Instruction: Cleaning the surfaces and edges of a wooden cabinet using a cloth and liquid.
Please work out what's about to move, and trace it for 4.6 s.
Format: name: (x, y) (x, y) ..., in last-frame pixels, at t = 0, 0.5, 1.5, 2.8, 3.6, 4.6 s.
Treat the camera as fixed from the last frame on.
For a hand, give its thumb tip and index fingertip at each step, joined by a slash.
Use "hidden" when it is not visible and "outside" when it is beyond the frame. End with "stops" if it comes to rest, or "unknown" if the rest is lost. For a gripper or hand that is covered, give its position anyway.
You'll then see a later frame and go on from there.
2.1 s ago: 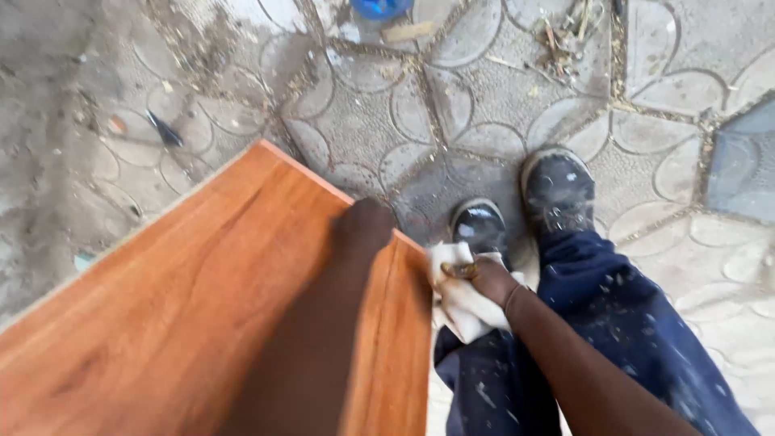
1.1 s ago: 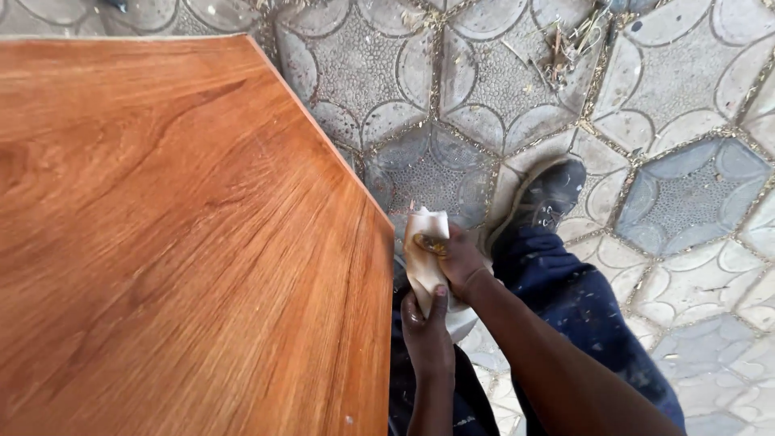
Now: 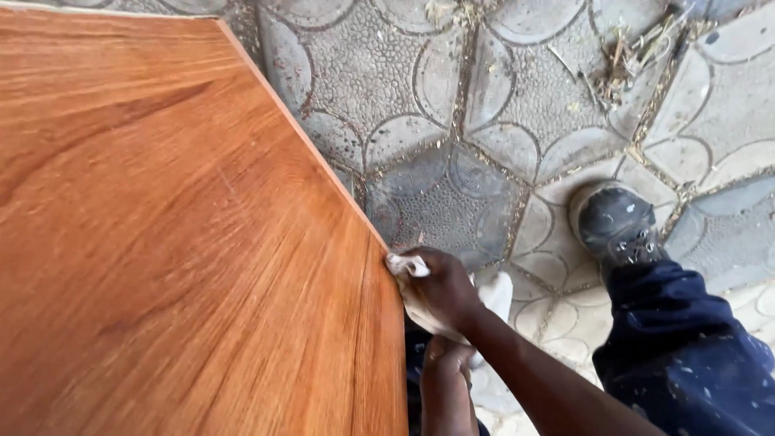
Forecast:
stained white cloth: (418, 297) (417, 266) (413, 270) (335, 194) (414, 271) (362, 242)
left hand: (471, 353)/(461, 352) (454, 315)/(402, 294) (421, 307)/(376, 292) (420, 328)/(382, 309) (417, 302)/(403, 295) (416, 297)/(380, 284)
right hand: (399, 274)/(389, 270) (365, 222)/(362, 225) (398, 262)/(386, 246) (286, 142)/(283, 117) (406, 239)/(386, 216) (327, 179)/(334, 201)

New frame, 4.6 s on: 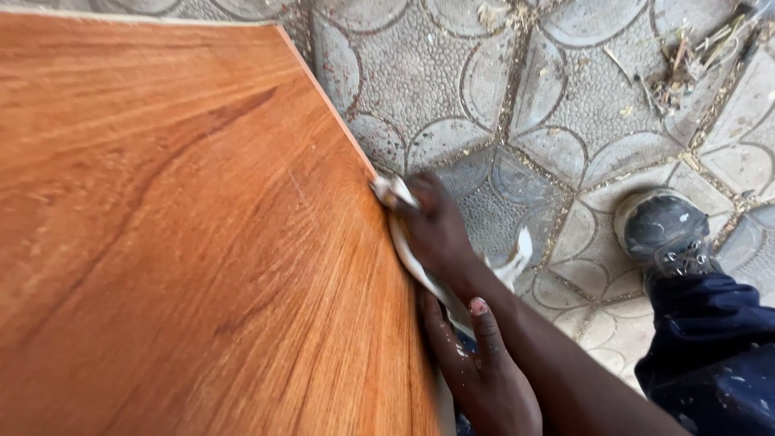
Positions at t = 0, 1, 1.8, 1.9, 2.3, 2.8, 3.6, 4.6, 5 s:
stained white cloth: (414, 248) (461, 248) (447, 217) (465, 242) (449, 226) (424, 226) (424, 225) (446, 276) (460, 242)
left hand: (473, 305)/(432, 290) (468, 314)/(425, 299) (476, 296)/(435, 281) (481, 300)/(438, 283) (489, 315)/(440, 302) (471, 311)/(432, 297) (480, 320)/(437, 300) (471, 324)/(427, 307) (464, 328)/(423, 311)
right hand: (384, 186)/(387, 207) (412, 248)/(420, 222) (398, 179)/(403, 192) (383, 170)/(384, 182) (379, 183)/(381, 182) (398, 178)/(393, 171) (396, 179)/(391, 175) (415, 229)/(410, 214) (408, 217)/(403, 212)

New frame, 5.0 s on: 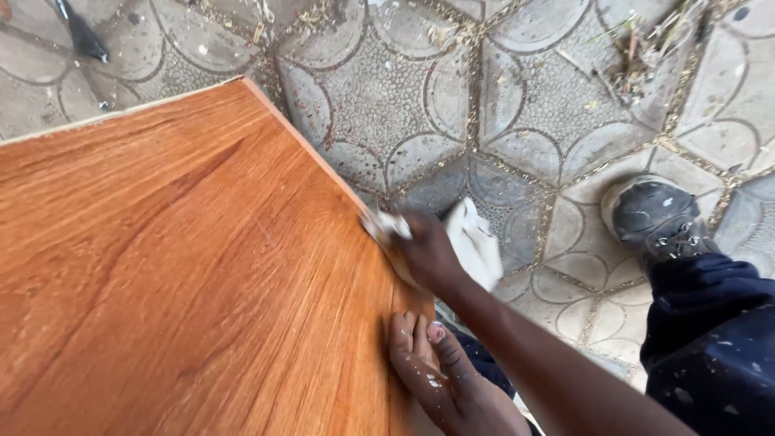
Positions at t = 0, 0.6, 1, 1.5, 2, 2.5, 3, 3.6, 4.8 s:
stained white cloth: (442, 245) (452, 261) (480, 297) (420, 271) (334, 197) (306, 167) (371, 236) (720, 148) hidden
left hand: (432, 332)/(402, 318) (426, 330)/(407, 310) (424, 335)/(410, 308) (447, 316)/(414, 293) (451, 341)/(385, 334) (417, 324)/(372, 299) (414, 424)/(363, 371) outside unknown
right hand: (388, 227)/(384, 223) (396, 247)/(395, 235) (471, 273)/(466, 272) (417, 279)/(422, 279) (295, 151)/(289, 145) (258, 114)/(261, 115) (321, 277)/(326, 264) outside/(718, 93) unknown

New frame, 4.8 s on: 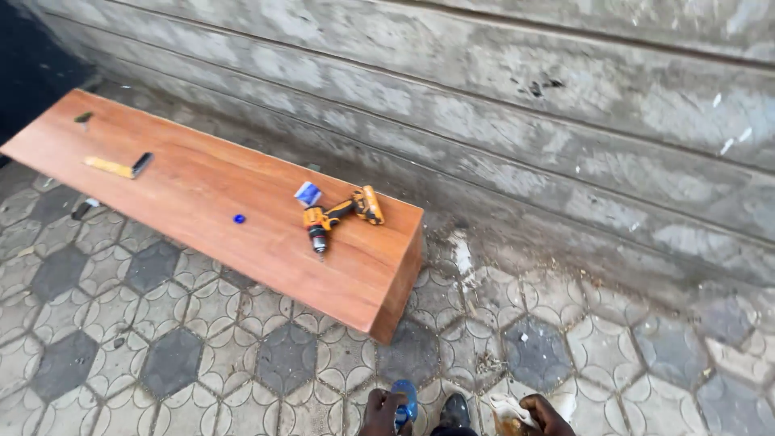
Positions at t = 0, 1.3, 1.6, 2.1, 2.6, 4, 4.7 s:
stained white cloth: (511, 415) outside outside outside outside outside outside
clear blue plastic bottle: (403, 403) outside outside outside outside outside outside
left hand: (403, 426)/(406, 403) outside outside outside outside outside outside
right hand: (515, 421)/(518, 411) outside outside outside outside outside outside

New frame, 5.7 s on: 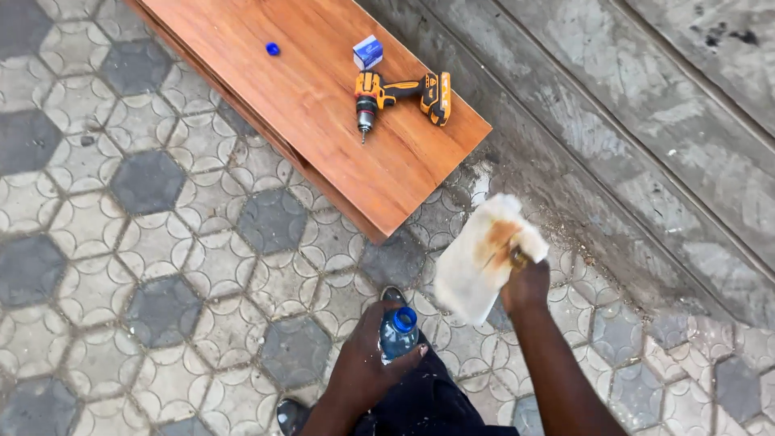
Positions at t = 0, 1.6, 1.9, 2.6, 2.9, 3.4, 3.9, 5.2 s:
stained white cloth: (484, 257) (415, 248) (471, 176) (481, 127) (506, 102) (480, 114) (482, 104) (453, 149)
clear blue plastic bottle: (397, 335) (319, 261) (335, 210) (388, 176) (390, 179) (385, 170) (383, 133) (380, 141)
left hand: (422, 351)/(399, 310) (338, 265)/(326, 232) (354, 210)/(337, 182) (412, 169)/(388, 151) (413, 172)/(389, 154) (406, 163)/(382, 145) (399, 137)/(386, 110) (426, 173)/(414, 186)
right hand: (508, 271)/(509, 257) (460, 237)/(455, 243) (497, 170)/(495, 163) (510, 106)/(505, 108) (502, 113)/(512, 113) (451, 151)/(452, 128) (472, 118)/(476, 110) (449, 135)/(458, 132)

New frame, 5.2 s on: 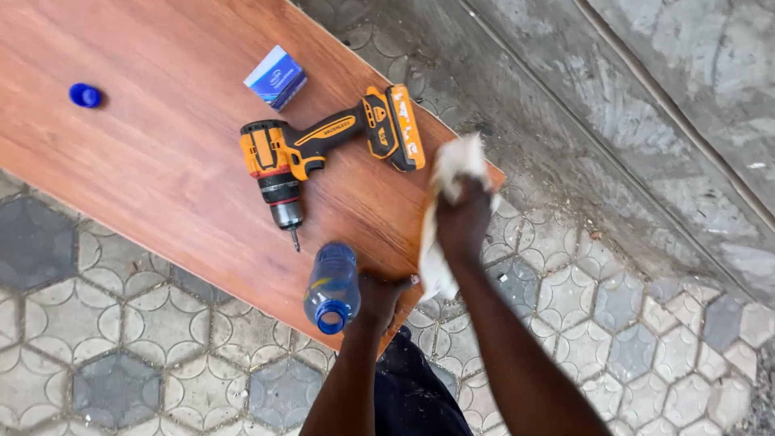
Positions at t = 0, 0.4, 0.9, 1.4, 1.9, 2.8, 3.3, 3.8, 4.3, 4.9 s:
stained white cloth: (448, 212) (436, 242) (431, 243) (459, 219) (438, 239) (471, 198) (463, 190) stops
left hand: (413, 277)/(399, 309) (406, 282)/(392, 300) (408, 285)/(395, 300) (408, 286)/(395, 298) (407, 286)/(394, 308) (410, 272)/(379, 265) (412, 263)/(399, 303) (435, 223)/(428, 221) (436, 185)/(438, 176) (442, 179)/(441, 176)
right hand: (440, 190)/(453, 182) (432, 211)/(450, 200) (428, 201)/(448, 191) (451, 157)/(473, 148) (439, 193)/(456, 184) (467, 119)/(474, 114) (466, 134)/(473, 118) (467, 142)/(472, 122) stops

